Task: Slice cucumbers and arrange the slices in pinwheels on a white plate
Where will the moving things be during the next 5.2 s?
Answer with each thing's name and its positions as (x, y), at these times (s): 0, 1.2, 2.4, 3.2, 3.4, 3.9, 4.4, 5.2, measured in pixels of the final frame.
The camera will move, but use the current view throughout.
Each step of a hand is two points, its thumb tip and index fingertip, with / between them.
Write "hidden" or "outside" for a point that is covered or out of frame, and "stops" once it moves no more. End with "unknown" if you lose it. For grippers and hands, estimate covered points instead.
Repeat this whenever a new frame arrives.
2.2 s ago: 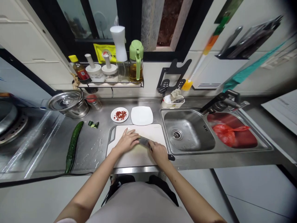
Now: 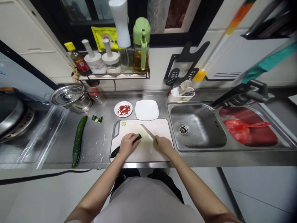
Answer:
kitchen knife with black handle: (151, 135) (140, 135) (145, 143) (142, 139) (141, 139) (142, 138) (147, 140) (145, 145)
thin cucumber sliver: hidden hidden hidden hidden hidden hidden (141, 134) (126, 133)
left hand: (138, 140)/(139, 135) (134, 139)/(137, 135) (134, 139)/(137, 135) (133, 139)/(137, 135) (133, 139)/(137, 135) (134, 139)/(138, 135) (130, 139)/(131, 136) (129, 132)/(129, 132)
right hand: (156, 140)/(156, 140) (145, 142)/(145, 141) (151, 151)/(149, 149) (147, 147)/(145, 146) (146, 145)/(144, 145) (148, 144)/(147, 143) (155, 146)/(152, 138) (151, 151)/(149, 142)

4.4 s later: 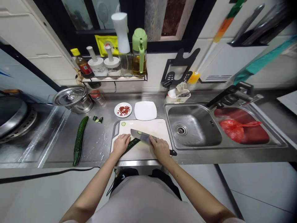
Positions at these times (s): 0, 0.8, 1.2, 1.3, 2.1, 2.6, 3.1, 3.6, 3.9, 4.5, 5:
kitchen knife with black handle: (146, 138) (144, 143) (148, 141) (149, 138) (140, 136) (140, 136) (141, 137) (144, 141) (145, 142) (143, 140) (141, 138)
thin cucumber sliver: (140, 133) (126, 132) (101, 120) (98, 121) stops
left hand: (130, 137)/(131, 134) (129, 131)/(129, 131) (110, 123)/(104, 119) (118, 128)/(115, 123) (133, 140)/(136, 135) stops
right hand: (153, 143)/(150, 136) (150, 148)/(148, 140) (154, 146)/(153, 140) (154, 144)/(154, 141) (145, 142)/(145, 141) (144, 142)/(144, 141) (145, 143)/(145, 141) (149, 147)/(148, 147) (150, 149)/(149, 149) (148, 146)/(147, 146) (145, 144)/(144, 144)

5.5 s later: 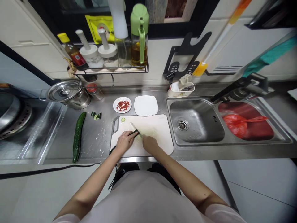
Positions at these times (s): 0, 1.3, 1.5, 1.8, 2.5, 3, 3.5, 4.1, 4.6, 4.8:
kitchen knife with black handle: (140, 133) (144, 136) (148, 135) (151, 134) (149, 131) (143, 131) (140, 132) (140, 133) (144, 138) (145, 140)
round cucumber slice: hidden (134, 129) (125, 123) (125, 120) stops
left hand: (133, 137)/(137, 132) (132, 128)/(132, 127) (124, 123)/(125, 122) (123, 120)/(124, 119) (126, 126)/(127, 125) (135, 139)/(137, 133) stops
right hand: (144, 139)/(143, 138) (152, 139)/(148, 132) (156, 139)/(154, 132) (159, 139)/(156, 132) (155, 135)/(154, 133) (147, 137)/(148, 138) (144, 138)/(144, 138) (144, 139)/(144, 138) (148, 144)/(147, 144) (150, 146)/(149, 146)

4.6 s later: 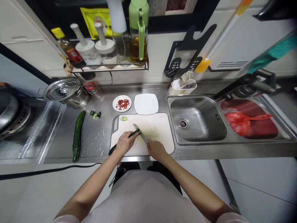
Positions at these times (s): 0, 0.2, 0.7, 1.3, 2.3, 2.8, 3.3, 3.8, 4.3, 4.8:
kitchen knife with black handle: (144, 138) (145, 140) (144, 138) (141, 136) (144, 132) (147, 135) (149, 134) (150, 131) (146, 128) (142, 132)
round cucumber slice: hidden hidden hidden hidden (140, 128) (139, 130) (131, 123) (127, 119) stops
left hand: (134, 137)/(139, 133) (134, 137)/(139, 133) (134, 137)/(139, 133) (134, 137)/(139, 133) (134, 140)/(138, 133) (134, 131)/(133, 126) (130, 123)/(130, 123) (125, 118)/(126, 118) (131, 130)/(133, 129) (136, 137)/(139, 134)
right hand: (148, 144)/(147, 143) (150, 146)/(149, 145) (149, 145)/(148, 144) (146, 142)/(146, 143) (151, 138)/(149, 134) (154, 140)/(150, 131) (157, 139)/(155, 131) (157, 136)/(156, 130) (150, 135)/(150, 137) (145, 138)/(146, 138)

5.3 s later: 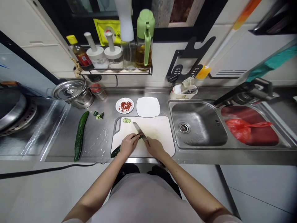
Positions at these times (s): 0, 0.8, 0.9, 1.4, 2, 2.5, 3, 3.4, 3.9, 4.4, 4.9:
kitchen knife with black handle: (142, 135) (147, 142) (147, 143) (145, 142) (143, 140) (143, 139) (147, 136) (148, 139) (151, 137) (154, 136) (154, 134)
round cucumber slice: hidden hidden hidden hidden hidden hidden (142, 133) (140, 134) (138, 129) (130, 120) (131, 121)
left hand: (138, 138)/(140, 136) (138, 138)/(140, 136) (138, 138)/(140, 136) (137, 138)/(140, 136) (137, 138)/(140, 136) (137, 138)/(140, 136) (137, 140)/(138, 136) (139, 135)/(139, 130) (135, 129)/(136, 128) (129, 120)/(129, 119) (129, 122)/(128, 121)
right hand: (146, 141)/(147, 141) (152, 150)/(151, 150) (153, 151)/(151, 151) (151, 149)/(150, 149) (148, 147)/(147, 147) (148, 146)/(147, 146) (154, 143)/(152, 138) (154, 143)/(151, 135) (158, 143)/(156, 135) (161, 141)/(159, 134) (160, 138)/(159, 133)

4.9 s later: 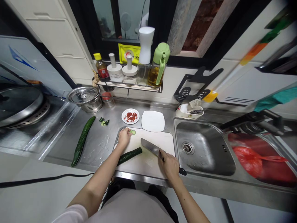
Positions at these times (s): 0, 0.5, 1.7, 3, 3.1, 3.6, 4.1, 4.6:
kitchen knife with black handle: (155, 151) (156, 147) (145, 151) (148, 160) (148, 159) (145, 156) (143, 152) (147, 152)
left hand: (132, 133)/(131, 132) (130, 135)/(130, 135) (139, 154)/(141, 150) (139, 153)/(141, 151) (139, 153)/(141, 150) (139, 153)/(141, 150) stops
right hand: (162, 156)/(161, 150) (160, 153)/(159, 152) (148, 157)/(147, 157) (153, 169)/(151, 168) (152, 168)/(150, 167) (149, 164)/(148, 164) (147, 161)/(146, 161) (151, 159)/(150, 157)

